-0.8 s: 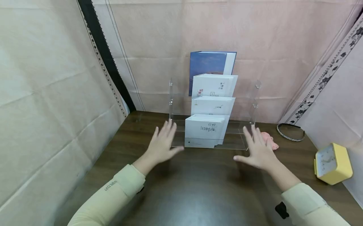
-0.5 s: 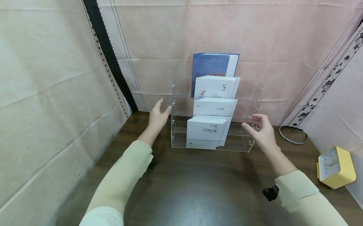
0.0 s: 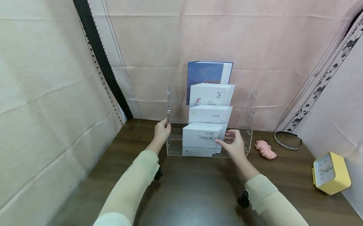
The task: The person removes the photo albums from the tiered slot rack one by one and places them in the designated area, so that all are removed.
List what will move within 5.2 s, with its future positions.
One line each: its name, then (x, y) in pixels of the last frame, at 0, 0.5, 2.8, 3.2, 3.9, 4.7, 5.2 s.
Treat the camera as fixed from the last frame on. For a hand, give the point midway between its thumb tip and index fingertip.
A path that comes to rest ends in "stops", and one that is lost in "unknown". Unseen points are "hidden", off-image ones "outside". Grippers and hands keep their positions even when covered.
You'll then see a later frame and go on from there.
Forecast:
white photo album with black calligraphy: (202, 141) (202, 141) (301, 188) stops
white photo album with blue and pink illustration: (209, 116) (209, 116) (209, 116) (209, 116) (204, 120) (247, 115) (260, 187)
right hand: (221, 136) (214, 140) unknown

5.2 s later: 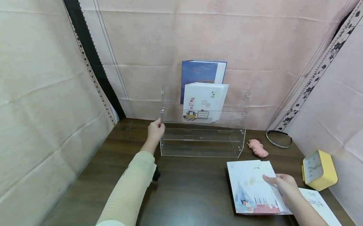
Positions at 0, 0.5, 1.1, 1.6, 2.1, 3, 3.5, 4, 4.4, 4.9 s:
white photo album with blue and pink illustration: (254, 187) (253, 189) (239, 180) stops
white photo album with yellow furniture drawing: (204, 103) (204, 103) (204, 103) (201, 101) (193, 87) (204, 178) (201, 185) stops
blue photo album with seascape cover: (203, 74) (203, 74) (203, 74) (203, 74) (203, 74) (203, 74) (203, 74) (203, 74) (203, 84) hidden
right hand: (265, 175) (261, 162) (222, 98) (214, 97) (205, 80) (214, 162) (213, 172) (226, 83) (213, 81) unknown

